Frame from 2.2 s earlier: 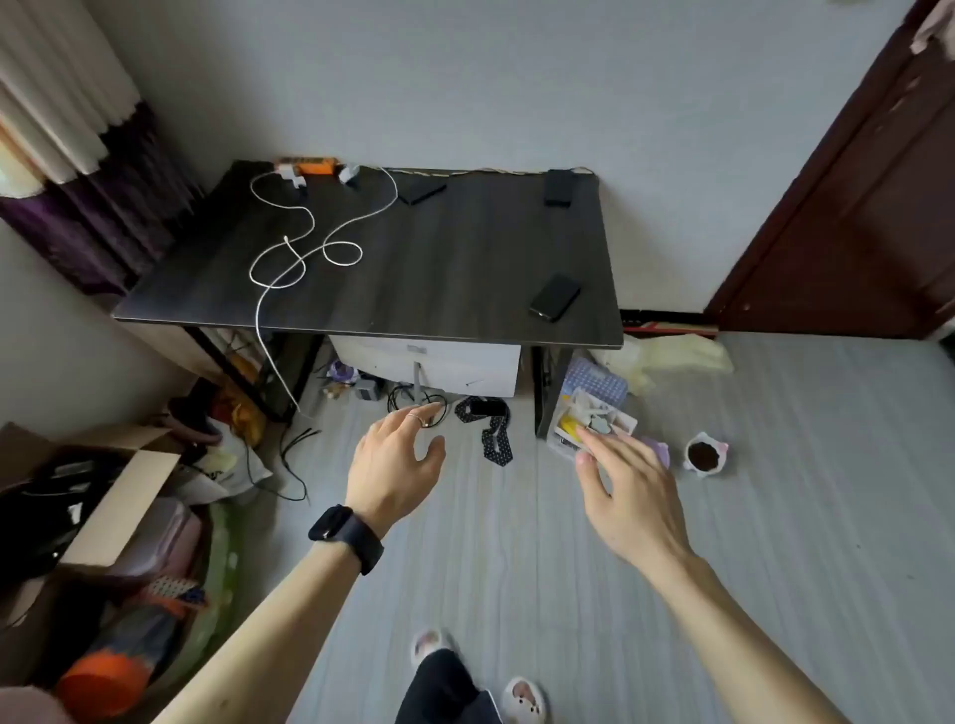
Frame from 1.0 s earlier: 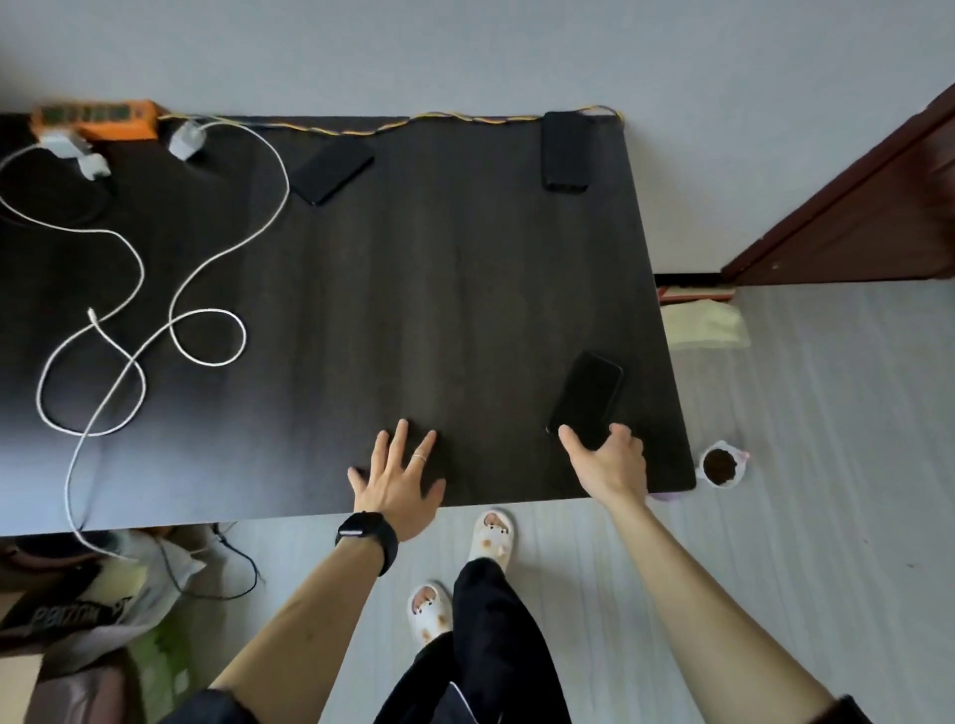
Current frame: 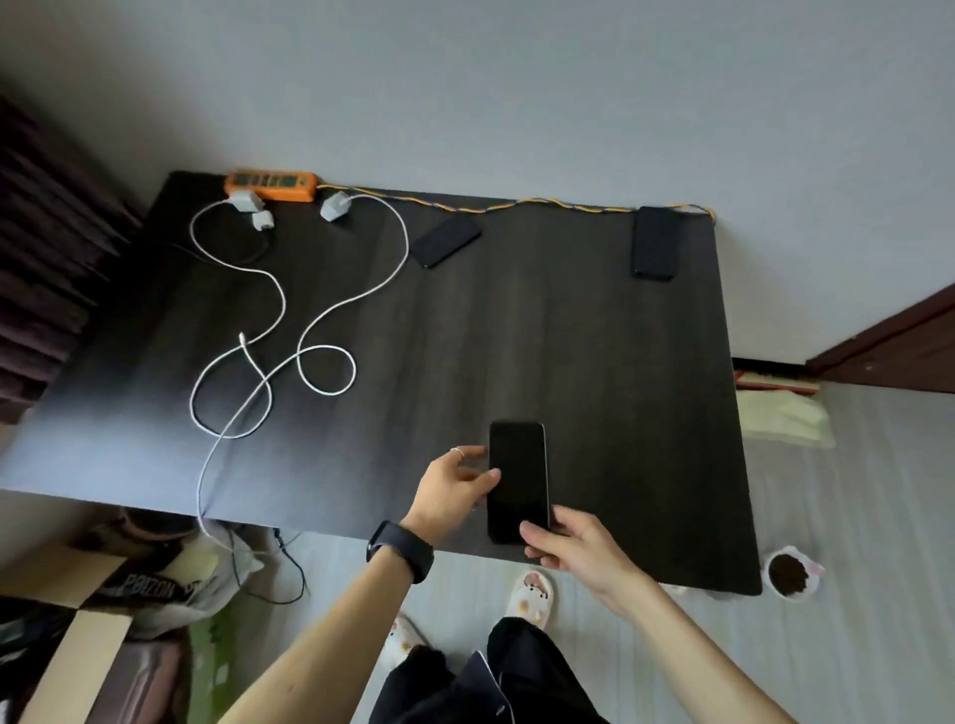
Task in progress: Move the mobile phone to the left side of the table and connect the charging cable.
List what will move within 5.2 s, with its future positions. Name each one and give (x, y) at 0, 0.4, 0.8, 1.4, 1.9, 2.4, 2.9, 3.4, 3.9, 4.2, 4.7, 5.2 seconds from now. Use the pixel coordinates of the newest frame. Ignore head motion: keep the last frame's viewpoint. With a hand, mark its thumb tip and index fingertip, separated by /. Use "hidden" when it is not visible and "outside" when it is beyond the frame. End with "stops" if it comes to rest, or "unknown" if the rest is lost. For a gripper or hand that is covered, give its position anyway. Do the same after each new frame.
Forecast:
black smartphone: (518, 481) (329, 492) (180, 493) (124, 433) (153, 414) stops
small white cube charger: (263, 219) (263, 219) (263, 219) (263, 219) (263, 219) (263, 219) (263, 219) (263, 219) (263, 219) (263, 219) (252, 241) (274, 193)
black multi-head charging cable: (291, 582) (291, 582) (291, 582) (291, 582) (291, 582) (291, 582) (291, 582) (291, 582) (291, 582) (165, 257) (158, 261) (227, 247)
white charger with white cable: (245, 200) (245, 200) (245, 200) (245, 200) (245, 200) (245, 200) (245, 200) (247, 202) (271, 241) (325, 281) stops
left hand: (498, 470)/(488, 455) (284, 490)/(289, 471) (122, 514)/(131, 473) (72, 437)/(80, 409) (133, 437)/(102, 397) (135, 419)/(110, 377) (164, 279)/(154, 248) (185, 265)/(176, 240) (210, 261)/(216, 247) (223, 264)/(229, 264) (207, 255)/(212, 254) (202, 259)/(197, 230)
right hand: (520, 531)/(519, 525) (330, 519)/(334, 521) (167, 517)/(172, 516) (167, 431)/(157, 399) (235, 457)/(236, 416) (267, 431)/(281, 396) (202, 249)/(222, 241) (173, 210)/(189, 222) (270, 214)/(264, 215) (319, 261)/(343, 258) (216, 204)/(251, 235) (241, 184)/(256, 172)

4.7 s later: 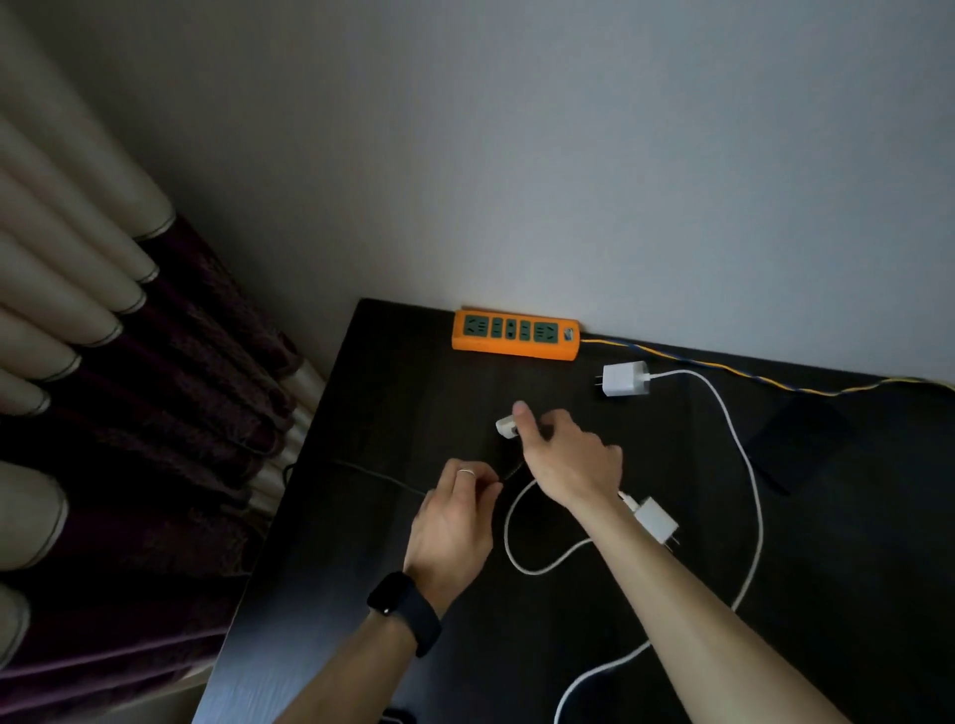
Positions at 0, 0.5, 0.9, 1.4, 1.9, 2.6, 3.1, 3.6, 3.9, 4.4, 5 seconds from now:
small white cube charger: (509, 425) (535, 352) (499, 319) hidden hidden (483, 322) stops
black multi-head charging cable: (410, 488) (487, 446) (460, 417) (458, 419) (391, 447) (361, 473) outside outside outside outside outside
left hand: (495, 486)/(493, 476) (462, 472)/(449, 420) (475, 466)/(433, 416) (477, 469)/(437, 421) (476, 468)/(440, 419) (345, 504)/(343, 486) outside outside outside unknown
right hand: (518, 403)/(533, 433) (527, 356)/(538, 333) (487, 323)/(498, 307) (481, 331)/(487, 312) (480, 341)/(477, 313) (360, 465)/(344, 486) (381, 624)/(368, 613) outside outside unknown

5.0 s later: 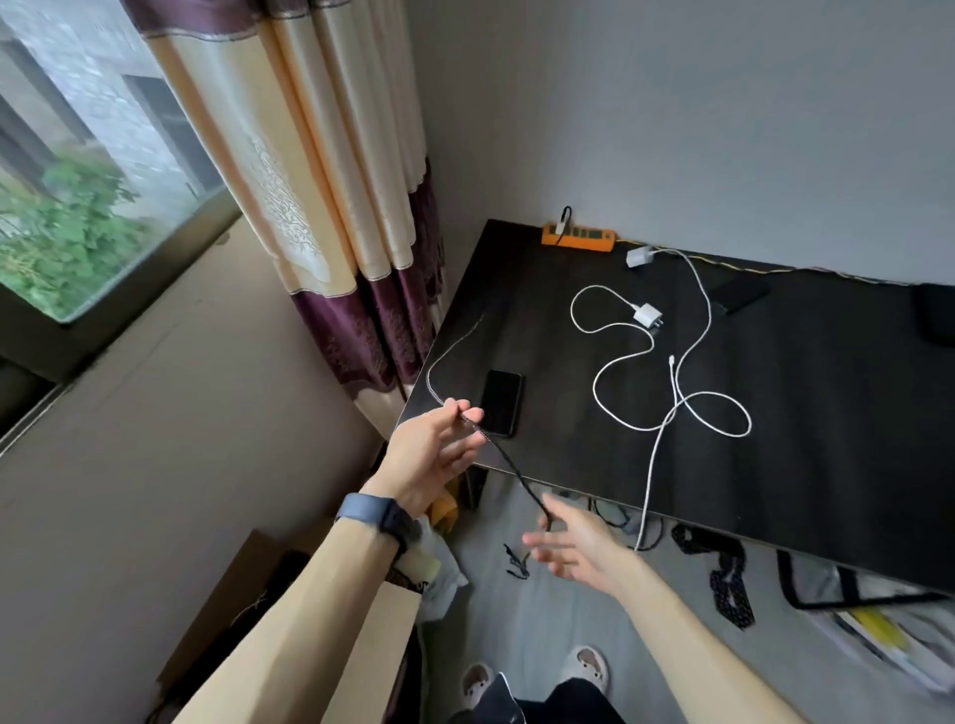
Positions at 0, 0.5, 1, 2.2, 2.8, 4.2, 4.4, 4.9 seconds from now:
black multi-head charging cable: (500, 452) (467, 552) (446, 556) (469, 573) (482, 623) (474, 534) (474, 530) (479, 561)
left hand: (456, 403)/(470, 406) (492, 555)/(493, 554) (384, 550)/(371, 555) (448, 574)/(441, 601) (438, 604)/(425, 605) (479, 547)/(474, 552) (481, 545)/(472, 558) (424, 562)/(413, 573)
right hand: (543, 498)/(540, 529) (489, 561)/(501, 547) (554, 530)/(547, 535) (527, 525)/(524, 535) (507, 561)/(498, 573) (488, 510)/(484, 500) (488, 508)/(487, 493) (514, 511)/(501, 511)

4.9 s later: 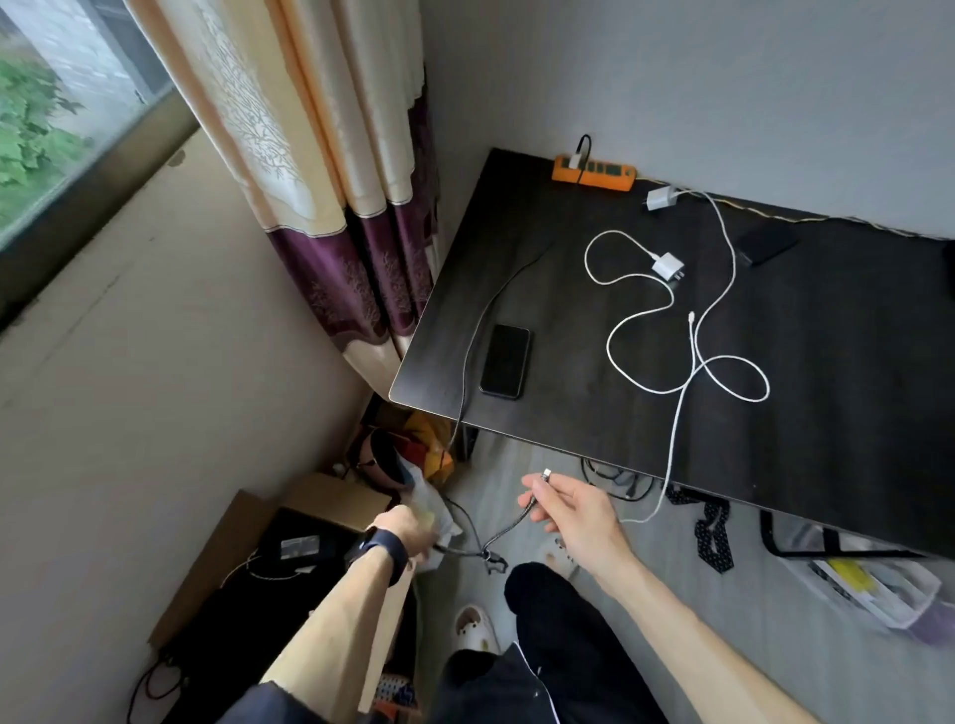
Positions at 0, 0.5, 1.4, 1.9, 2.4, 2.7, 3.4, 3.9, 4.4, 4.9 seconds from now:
black smartphone: (506, 361) (512, 347) (534, 363) (504, 364) (483, 319) (496, 332) (483, 327) (484, 329) (496, 382) (499, 371)
black multi-head charging cable: (500, 534) (564, 477) (568, 448) (537, 454) (534, 479) (523, 455) (509, 467) (494, 472) (478, 454) (464, 320)
left hand: (433, 527)/(420, 537) (534, 390)/(507, 364) (556, 407)/(518, 365) (486, 372)/(492, 352) (470, 330)/(474, 324) (485, 341)/(487, 339) (474, 342)/(469, 322) (474, 344)/(462, 314) (465, 378)/(455, 394) (434, 402)/(423, 390)
right hand: (537, 482)/(523, 481) (582, 421)/(567, 413) (567, 352)/(559, 384) (544, 338)/(533, 377) (542, 369)/(540, 374) (530, 371)/(527, 383) (517, 377)/(518, 389) (507, 383)/(508, 388) (504, 411)/(515, 408) (497, 400)/(501, 400)

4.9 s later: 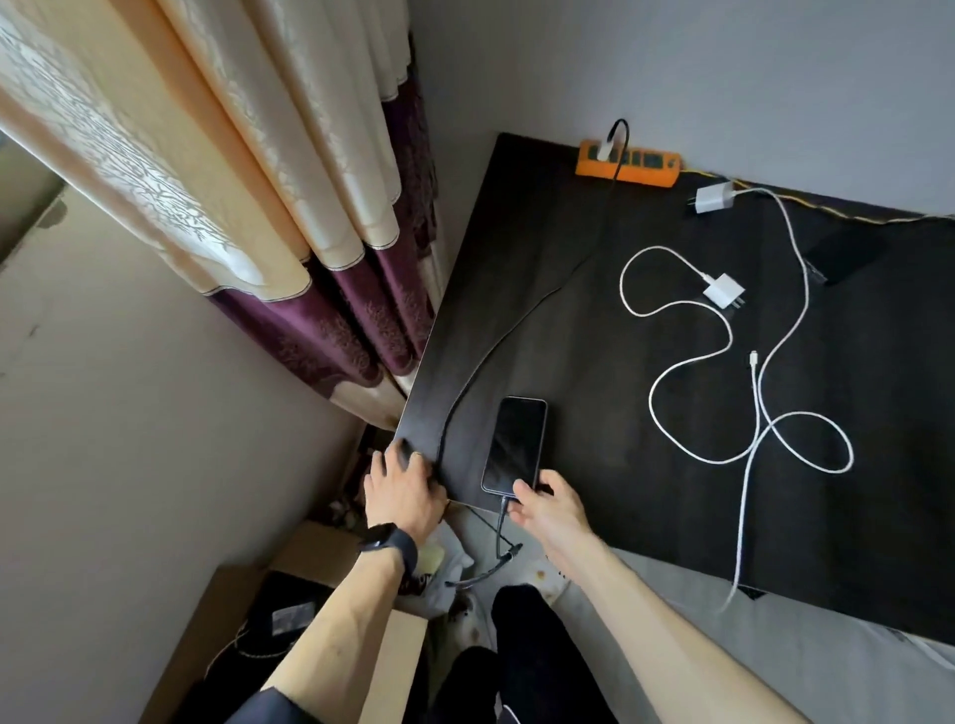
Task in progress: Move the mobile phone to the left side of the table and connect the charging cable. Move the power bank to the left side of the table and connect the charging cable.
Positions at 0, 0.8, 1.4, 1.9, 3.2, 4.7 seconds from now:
black smartphone: (515, 446) (490, 436) (475, 437) stops
slim dark power bank: (845, 252) (845, 252) (845, 252) (845, 252) (845, 252) (876, 266)
left hand: (435, 487)/(422, 468) (424, 484)/(423, 438) (416, 490)/(432, 444) (419, 493)/(431, 458) outside (866, 300)/(849, 265)
right hand: (514, 490)/(519, 487) (483, 469)/(514, 473) (473, 476)/(498, 433) (497, 499)/(514, 447) outside outside

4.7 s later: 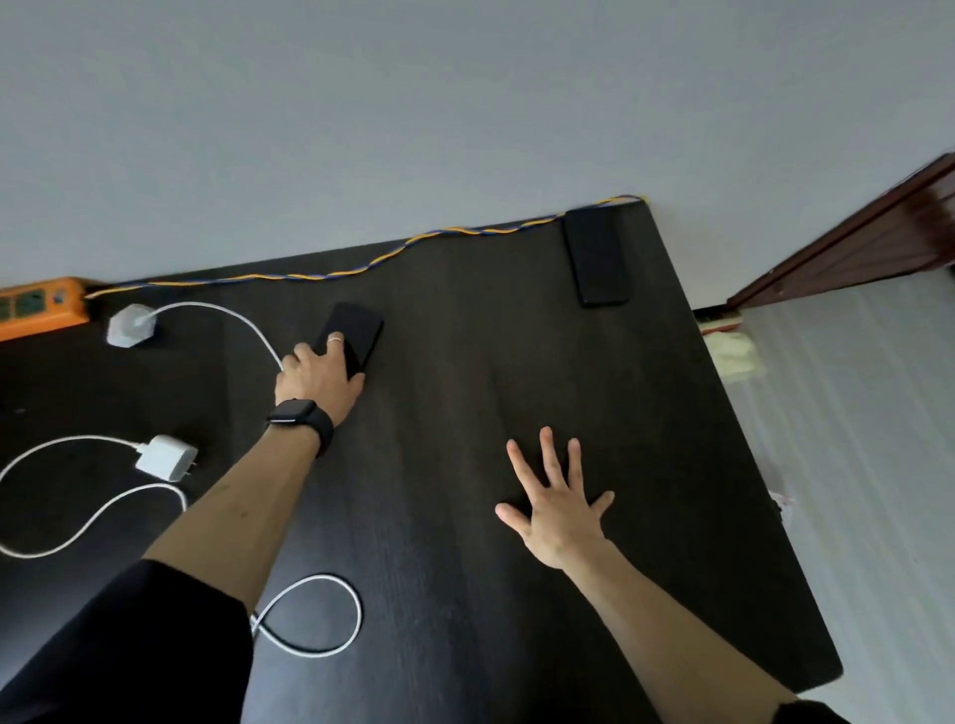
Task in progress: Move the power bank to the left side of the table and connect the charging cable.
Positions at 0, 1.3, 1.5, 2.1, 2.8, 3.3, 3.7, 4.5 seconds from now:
slim dark power bank: (349, 336) outside outside outside outside outside outside outside
white charger with white cable: (166, 458) (166, 458) (166, 458) (166, 458) (166, 458) (166, 458) (166, 458) (129, 445)
left hand: (360, 377)/(330, 340) outside outside outside outside outside outside outside
right hand: (498, 506)/(512, 442) outside outside outside outside outside outside (108, 475)/(115, 431)

